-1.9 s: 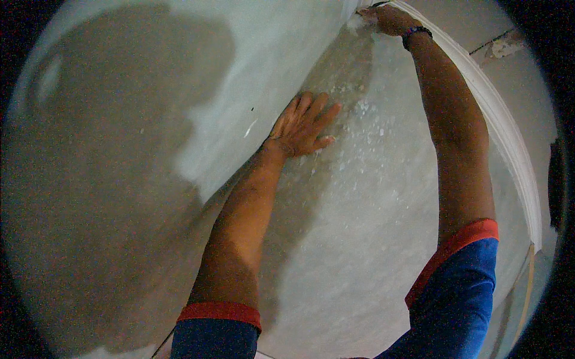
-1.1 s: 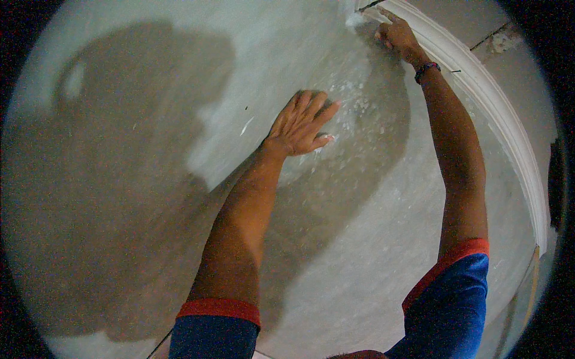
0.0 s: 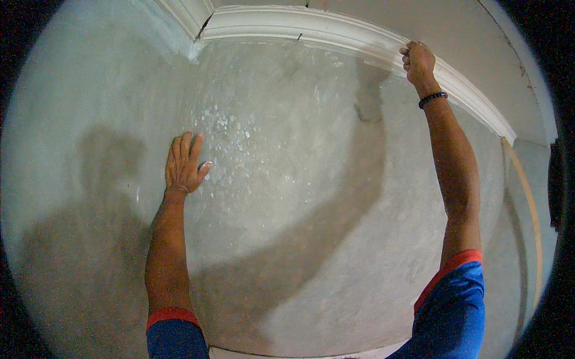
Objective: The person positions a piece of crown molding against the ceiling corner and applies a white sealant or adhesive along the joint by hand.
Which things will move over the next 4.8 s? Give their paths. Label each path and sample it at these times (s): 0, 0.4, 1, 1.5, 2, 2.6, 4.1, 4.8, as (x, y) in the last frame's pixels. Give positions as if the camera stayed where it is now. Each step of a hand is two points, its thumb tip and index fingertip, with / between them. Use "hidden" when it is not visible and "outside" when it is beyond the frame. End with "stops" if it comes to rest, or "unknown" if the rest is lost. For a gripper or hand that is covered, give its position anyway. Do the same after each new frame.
left hand: (206, 164)/(199, 135) (211, 161)/(203, 132) (208, 154)/(199, 126) (214, 156)/(205, 129) (210, 159)/(201, 131) (207, 158)/(199, 131) (223, 154)/(215, 125) (217, 157)/(208, 130)
right hand: (407, 41)/(405, 44) (401, 44)/(400, 48) (282, 18)/(289, 13) (250, 14)/(254, 13) (211, 15)/(244, 5) (211, 18)/(219, 7) (223, 31)/(237, 22) (219, 40)/(222, 27)

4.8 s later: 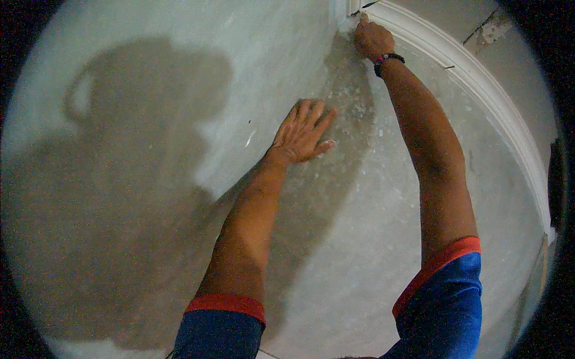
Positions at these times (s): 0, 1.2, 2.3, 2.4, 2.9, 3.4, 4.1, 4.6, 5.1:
left hand: (330, 142)/(333, 110) (328, 140)/(331, 109) (327, 139)/(330, 108) (326, 139)/(330, 108) (323, 141)/(329, 108) (317, 139)/(328, 105) (362, 135)/(366, 100) (471, 203)/(478, 176) (479, 208)/(484, 182)
right hand: (362, 29)/(366, 18) (362, 32)/(359, 19) (356, 34)/(356, 27) (362, 35)/(360, 23) (368, 29)/(370, 15) (465, 84)/(450, 60) (522, 208)/(523, 195) (545, 178)/(542, 177) (534, 145)/(534, 148)

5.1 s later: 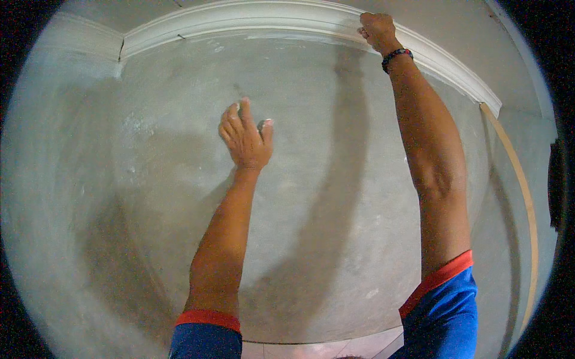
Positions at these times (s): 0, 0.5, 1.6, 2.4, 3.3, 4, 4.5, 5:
left hand: (270, 121)/(244, 100) (270, 120)/(244, 99) (275, 137)/(252, 114) (315, 154)/(290, 124) unknown
right hand: (359, 19)/(364, 21) (252, 8)/(258, 11) (188, 48)/(190, 48) (370, 124)/(353, 86) (514, 313)/(512, 301) unknown

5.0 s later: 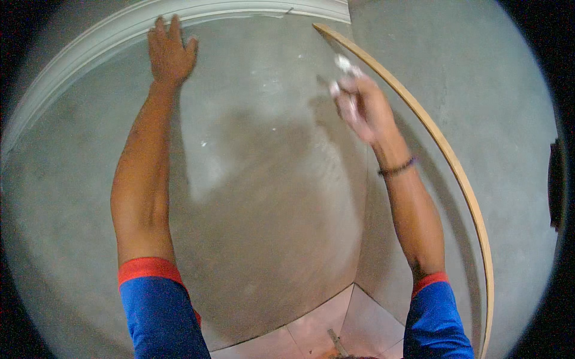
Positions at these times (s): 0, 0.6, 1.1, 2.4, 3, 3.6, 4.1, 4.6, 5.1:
right hand: (345, 80)/(337, 68) (346, 3)/(343, 4) outside/(330, 1) (208, 6)/(209, 3) outside (341, 19)/(345, 8) (334, 5)/(332, 5) (329, 2)/(331, 7) (346, 11)/(343, 2)

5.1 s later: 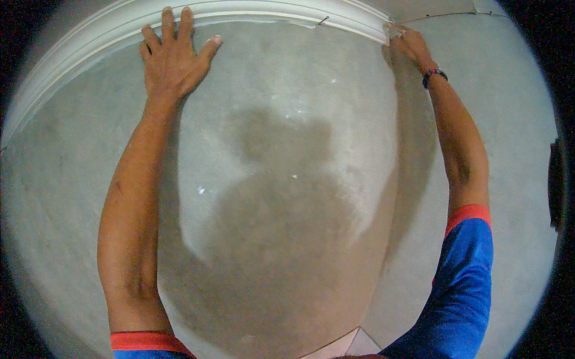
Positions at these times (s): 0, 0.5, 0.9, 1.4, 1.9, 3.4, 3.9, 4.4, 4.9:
right hand: (394, 38)/(390, 27) (379, 41)/(377, 40) (367, 32)/(366, 36) (386, 43)/(389, 35) (393, 26)/(396, 23) (384, 38)/(380, 41) (373, 26)/(373, 29) (379, 27)/(379, 25) (334, 6)/(338, 9)

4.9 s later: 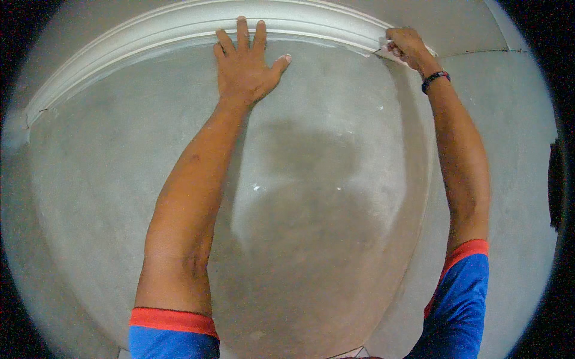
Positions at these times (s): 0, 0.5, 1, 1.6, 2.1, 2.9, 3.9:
right hand: (385, 37)/(389, 40) (272, 17)/(275, 19) (394, 58)/(396, 49) (408, 82)/(406, 78) (397, 69)/(395, 63) (358, 76)/(370, 60) (255, 28)/(250, 7)

